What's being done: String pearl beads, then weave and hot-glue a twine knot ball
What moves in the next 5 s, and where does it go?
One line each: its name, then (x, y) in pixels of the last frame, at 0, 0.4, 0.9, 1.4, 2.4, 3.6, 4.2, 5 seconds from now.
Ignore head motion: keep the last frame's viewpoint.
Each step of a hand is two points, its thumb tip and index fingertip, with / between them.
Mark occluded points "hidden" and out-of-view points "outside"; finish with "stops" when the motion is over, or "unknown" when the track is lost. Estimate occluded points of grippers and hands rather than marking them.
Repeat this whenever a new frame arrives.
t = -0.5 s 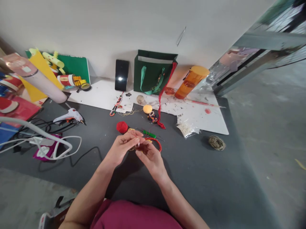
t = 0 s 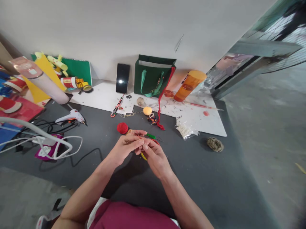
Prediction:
left hand: (144, 141)/(149, 143) (137, 137)/(140, 131) (148, 152)/(156, 150) (154, 153)/(151, 156) (152, 150)/(149, 155) (159, 153)/(156, 157) (158, 153)/(155, 158) (156, 153)/(153, 157)
right hand: (144, 144)/(139, 145) (141, 147)/(143, 153) (150, 148)/(148, 153) (156, 145)/(155, 146) (164, 145)/(162, 144) (163, 144)/(161, 143) (166, 145)/(163, 144) (165, 146)/(164, 146)

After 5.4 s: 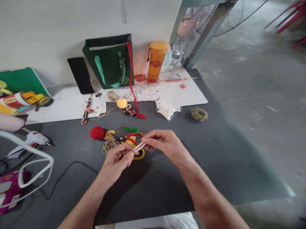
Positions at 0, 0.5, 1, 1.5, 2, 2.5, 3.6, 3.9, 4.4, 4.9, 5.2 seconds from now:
white pearl bead strand: (139, 147) (140, 147) (140, 148) (140, 147) (140, 146) (141, 145) (108, 151) (110, 164) (111, 157) (111, 158) (114, 160)
left hand: (136, 151)/(135, 157) (134, 151)/(134, 156) (134, 152)/(134, 156) (134, 151)/(135, 156) (135, 151)/(135, 156) (137, 149)/(134, 156) (103, 151)/(102, 153) (107, 163)/(105, 165) (105, 157)/(103, 160) (106, 156)/(107, 160) (108, 159)/(110, 164)
right hand: (142, 140)/(142, 141) (143, 139)/(142, 141) (143, 139)/(142, 141) (144, 138)/(143, 138) (144, 136)/(143, 136) (145, 136)/(144, 135) (140, 139)/(140, 138) (134, 145)/(135, 142) (131, 149)/(133, 145) (129, 152)/(129, 145) (116, 164)/(114, 155)

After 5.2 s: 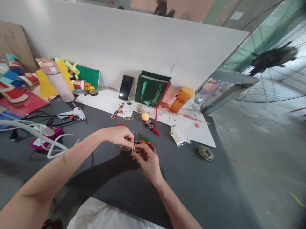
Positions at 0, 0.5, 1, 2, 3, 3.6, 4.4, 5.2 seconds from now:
white pearl bead strand: (133, 149) (131, 144) (130, 131) (141, 128) (137, 125) (143, 137) (141, 150) (134, 168)
small dark ornament with pearl loop: (150, 124) (150, 124) (150, 124) (143, 135) (158, 133) (162, 136) stops
left hand: (131, 146)/(129, 150) (127, 141)/(125, 145) (126, 130)/(125, 135) (139, 131)/(139, 133) (134, 128)/(134, 131) (139, 137)/(138, 141) (139, 149)/(135, 154) (121, 164)/(118, 172)
right hand: (133, 153)/(133, 146) (139, 138)/(139, 140) (148, 125)/(148, 125) (146, 130)/(146, 131) (163, 129)/(163, 131) (155, 136)/(150, 133) (140, 151)/(138, 147) (128, 166)/(124, 169)

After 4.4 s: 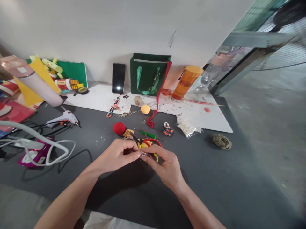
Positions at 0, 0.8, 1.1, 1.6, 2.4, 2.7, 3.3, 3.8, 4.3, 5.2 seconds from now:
white pearl bead strand: (143, 154) (138, 176) (134, 161) (128, 122) (62, 94) (126, 137) (135, 152) (137, 154) (144, 162) (172, 171)
left hand: (141, 153)/(137, 160) (122, 173)/(120, 184) (131, 158)/(128, 166) (121, 124)/(121, 130) (63, 110)/(66, 104) (124, 136)/(125, 142) (130, 150)/(128, 156) (132, 154)/(130, 159) (136, 162)/(136, 168) (129, 161)/(129, 166)
right hand: (142, 156)/(139, 151) (131, 175)/(126, 179) (132, 169)/(130, 149) (134, 148)/(135, 154) (109, 177)/(99, 162) (140, 148)/(138, 151) (132, 153)/(131, 150) (133, 156)/(134, 151) (137, 164)/(140, 164) (170, 168)/(170, 170)

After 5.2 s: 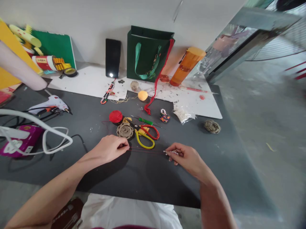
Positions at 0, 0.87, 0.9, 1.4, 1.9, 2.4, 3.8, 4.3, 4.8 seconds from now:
clear bag of pearl beads: (183, 115) (183, 115) (183, 115) (178, 116) (181, 114) (148, 142) (147, 122) stops
left hand: (127, 146)/(127, 151) (125, 139)/(127, 142) (124, 138)/(128, 141) (113, 127)/(122, 123) (127, 122)/(136, 109) (150, 120)/(150, 126) (128, 114)/(138, 109) stops
right hand: (167, 151)/(166, 153) (191, 112)/(190, 111) (191, 112)/(190, 111) (189, 112)/(189, 113) (197, 104)/(195, 107) (153, 122)/(153, 124) (146, 126)/(147, 126) stops

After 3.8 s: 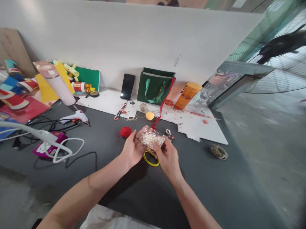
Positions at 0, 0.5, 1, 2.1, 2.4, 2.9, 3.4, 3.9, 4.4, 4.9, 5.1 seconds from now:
clear bag of pearl beads: (153, 139) (152, 140) (153, 140) (156, 140) (166, 136) (158, 141) (161, 139) (158, 141) stops
left hand: (137, 131)/(146, 127) (138, 132)/(146, 128) (138, 132)/(146, 129) (139, 132)/(148, 129) (144, 133)/(151, 129) (142, 134)/(150, 130) (149, 139)/(153, 131) (151, 144)/(153, 135) (149, 144)/(151, 135) stops
right hand: (152, 142)/(153, 143) (153, 141)/(154, 141) (154, 142)/(154, 143) (159, 139)/(157, 140) (169, 136)/(168, 139) (159, 140)/(158, 141) (164, 138)/(163, 140) (160, 140)/(159, 142) (158, 139)/(159, 142) (160, 138)/(160, 141) (161, 138)/(160, 140)

